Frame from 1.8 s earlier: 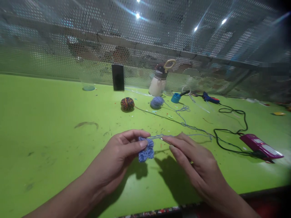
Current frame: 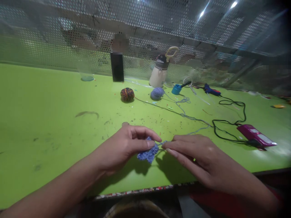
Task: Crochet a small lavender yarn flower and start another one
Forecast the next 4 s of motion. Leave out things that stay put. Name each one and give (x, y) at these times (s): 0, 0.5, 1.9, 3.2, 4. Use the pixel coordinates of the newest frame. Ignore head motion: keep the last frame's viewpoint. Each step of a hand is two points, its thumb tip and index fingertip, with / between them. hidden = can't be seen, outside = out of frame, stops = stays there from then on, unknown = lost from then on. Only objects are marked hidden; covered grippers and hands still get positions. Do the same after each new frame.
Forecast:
left hand: (159, 145)/(161, 143) (161, 145)/(164, 143) (161, 150)/(162, 143) (161, 151)/(164, 145) (161, 154)/(164, 145)
right hand: (171, 153)/(166, 160) (171, 150)/(160, 153) (176, 152)/(165, 148) (174, 155)/(165, 155) (170, 152)/(161, 152)

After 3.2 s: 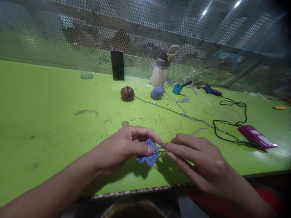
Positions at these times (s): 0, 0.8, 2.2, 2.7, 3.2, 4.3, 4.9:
lavender crocheted flower: (149, 153) (150, 152) (151, 147) (147, 133) (147, 135) (149, 135) (151, 137)
green-handled crochet hook: (178, 154) (181, 154) (178, 143) (166, 128) (162, 126) stops
left hand: (161, 151)/(164, 145) (161, 154)/(164, 145) (159, 145)/(162, 123) (144, 114)/(146, 119) (151, 129)/(150, 133) (152, 127)/(153, 132) (155, 130)/(157, 132)
right hand: (174, 155)/(164, 155) (170, 152)/(161, 152) (166, 142)/(157, 137) (154, 132)/(155, 135) (152, 131)/(153, 134) (152, 132)/(155, 132) (154, 132)/(156, 133)

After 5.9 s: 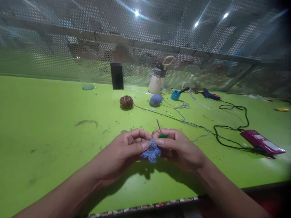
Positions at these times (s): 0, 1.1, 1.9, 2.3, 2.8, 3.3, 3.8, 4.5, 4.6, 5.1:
green-handled crochet hook: (162, 137) (163, 137) (163, 137) (165, 137) (164, 138) (168, 137) (165, 139) (168, 143) stops
left hand: (154, 144)/(153, 143) (154, 146)/(155, 145) (153, 148)/(155, 147) (157, 144)/(154, 147) (155, 146)/(153, 147) (156, 148)/(154, 145) (154, 146)/(153, 143) (151, 143)/(151, 147) (151, 144)/(151, 147) (152, 145)/(154, 150)
right hand: (154, 141)/(156, 144) (155, 138)/(157, 141) (154, 139)/(157, 143) (155, 137)/(157, 144) (155, 141)/(159, 145) (156, 140)/(156, 144) (154, 142)/(156, 145) (153, 147)/(156, 151) (153, 149)/(155, 151) (154, 154)/(160, 155)

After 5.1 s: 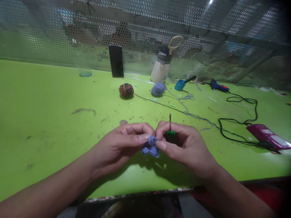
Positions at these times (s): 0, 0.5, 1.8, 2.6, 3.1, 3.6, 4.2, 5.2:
lavender crocheted flower: (151, 146) (149, 144) (149, 147) (154, 147) (150, 146) (151, 135) (147, 133) (152, 150)
green-handled crochet hook: (170, 136) (168, 133) (161, 133) (164, 133) (162, 134) (162, 128) (172, 124) (166, 140)
left hand: (152, 136)/(154, 141) (151, 133)/(151, 137) (154, 135)/(151, 143) (153, 137)/(150, 144) (154, 134)/(151, 141) (149, 129)/(151, 130) (152, 132)/(152, 131) (152, 148)/(147, 141)
right hand: (154, 145)/(160, 147) (153, 140)/(157, 143) (151, 141)/(156, 142) (153, 140)/(155, 140) (151, 139)/(154, 141) (153, 131)/(155, 134) (158, 123)/(157, 125) (155, 141)/(161, 148)

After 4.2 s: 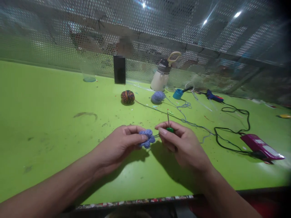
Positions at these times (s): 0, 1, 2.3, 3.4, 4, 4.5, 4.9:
lavender crocheted flower: (147, 139) (151, 155) (149, 154) (149, 141) (150, 143) (149, 139) (140, 123)
green-handled crochet hook: (170, 131) (165, 146) (162, 145) (164, 130) (160, 134) (161, 138) (176, 129)
left hand: (152, 138)/(152, 137) (152, 153)/(147, 147) (150, 154)/(151, 151) (150, 142)/(148, 130) (151, 148)/(147, 141) (152, 142)/(148, 137) (140, 119)/(142, 120)
right hand: (158, 129)/(157, 131) (154, 146)/(160, 153) (152, 147)/(156, 152) (152, 133)/(153, 137) (151, 133)/(153, 139) (151, 128)/(153, 133) (164, 116)/(159, 118)

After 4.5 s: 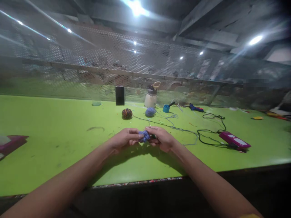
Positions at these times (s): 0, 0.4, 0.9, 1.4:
lavender crocheted flower: (145, 136) (138, 129) (134, 128) (136, 130)
green-handled crochet hook: (152, 134) (163, 129) (154, 123) hidden
left hand: (146, 137)/(143, 136) (138, 126)/(139, 127) (135, 127)/(136, 126) (136, 130)/(137, 129)
right hand: (145, 128)/(147, 133) (153, 120)/(151, 123) (145, 122)/(145, 119) (140, 132)/(138, 133)

